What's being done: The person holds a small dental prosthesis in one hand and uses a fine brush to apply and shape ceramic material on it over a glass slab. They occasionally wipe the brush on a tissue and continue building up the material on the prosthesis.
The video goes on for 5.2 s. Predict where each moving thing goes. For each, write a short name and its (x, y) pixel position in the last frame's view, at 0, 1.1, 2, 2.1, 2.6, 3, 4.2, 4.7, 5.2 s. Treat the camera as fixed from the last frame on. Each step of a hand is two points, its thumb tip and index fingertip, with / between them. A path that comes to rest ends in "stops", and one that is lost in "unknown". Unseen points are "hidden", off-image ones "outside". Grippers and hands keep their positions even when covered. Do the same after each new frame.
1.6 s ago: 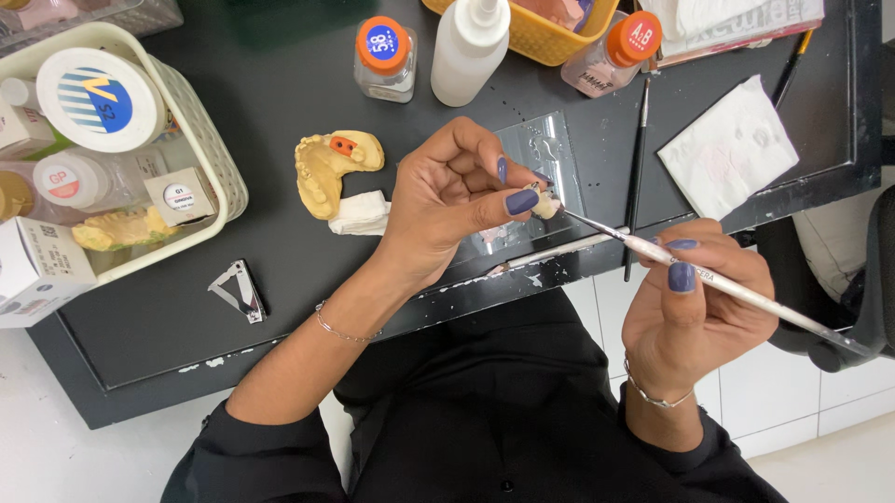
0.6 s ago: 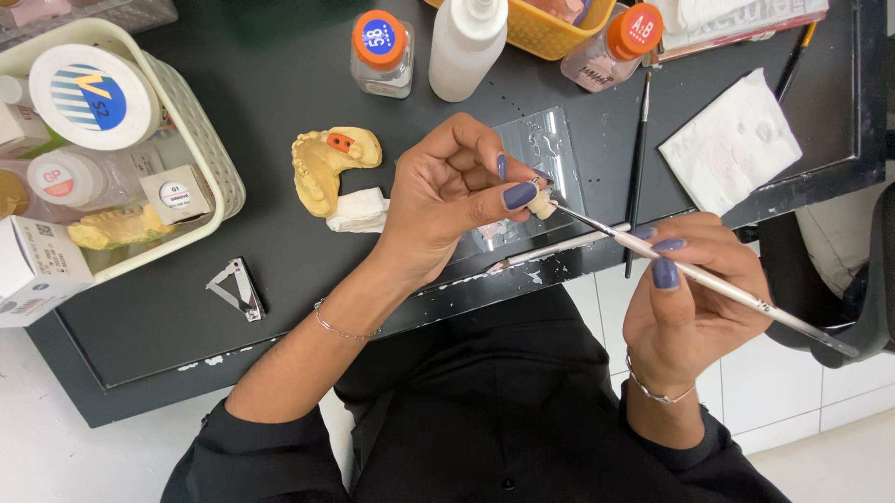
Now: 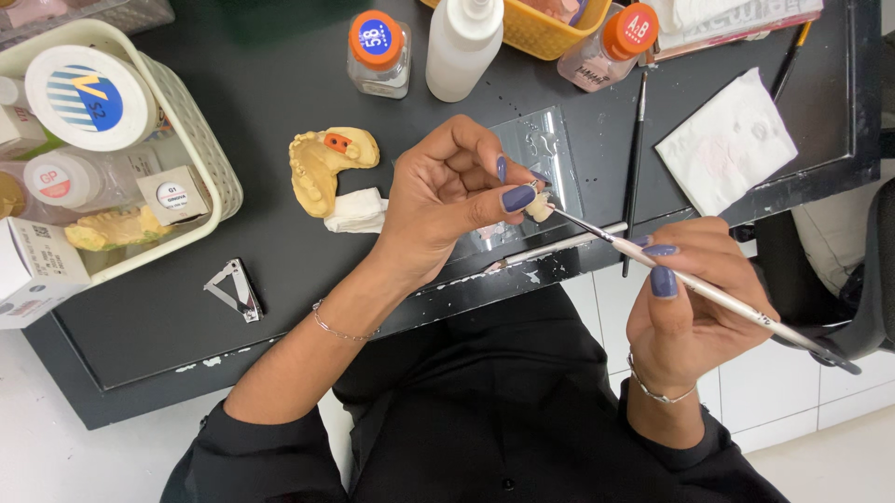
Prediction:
fine white-handled brush: (703, 289) (716, 292) (694, 338) (692, 337) (698, 339) (696, 337) (732, 349) (703, 337) (720, 345)
left hand: (514, 202)/(494, 171) (516, 203)/(497, 173) (527, 207)/(505, 176) (526, 207)/(504, 176) (528, 207)/(504, 177) (528, 207)/(504, 180) (521, 204)/(514, 168) (519, 200)/(526, 151) (520, 202)/(525, 150)
right hand: (662, 266)/(668, 252) (671, 268)/(675, 258) (652, 292)/(649, 272) (649, 291)/(646, 272) (650, 293)/(649, 272) (650, 291)/(645, 272) (677, 302)/(672, 281) (653, 292)/(647, 276) (664, 296)/(656, 276)

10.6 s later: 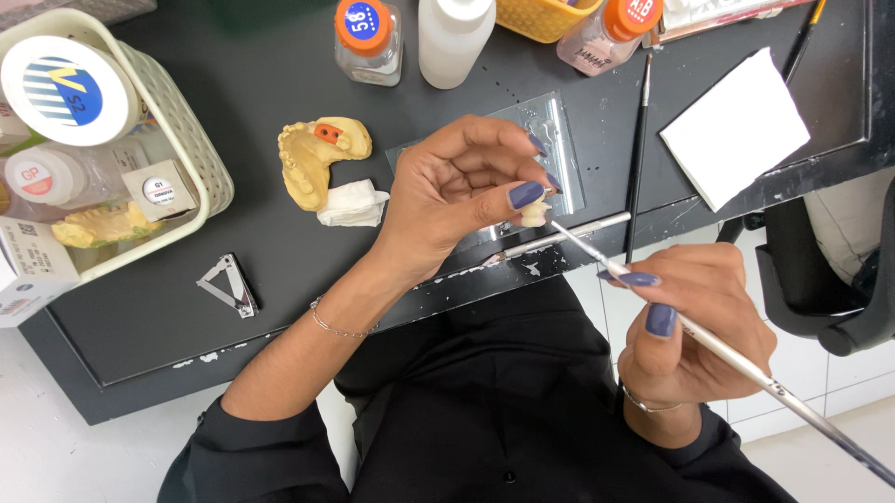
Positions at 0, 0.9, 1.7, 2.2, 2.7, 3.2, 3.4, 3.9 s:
small dental prosthesis: (534, 212) (509, 177) (525, 189) (522, 189) (518, 191) (518, 192) (517, 191) hidden
fine white-handled brush: (720, 348) (665, 284) (620, 258) (625, 256) (633, 256) (643, 251) stops
left hand: (523, 198)/(527, 148) (499, 168)/(496, 130) (513, 183)/(508, 140) (510, 177)/(506, 143) stops
right hand: (654, 292)/(648, 276) (623, 261)/(634, 250) (580, 240)/(573, 235) (583, 240)/(582, 234) (584, 235)/(589, 232) (591, 231)/(595, 231) (592, 227)/(594, 228) (582, 229)/(589, 227)

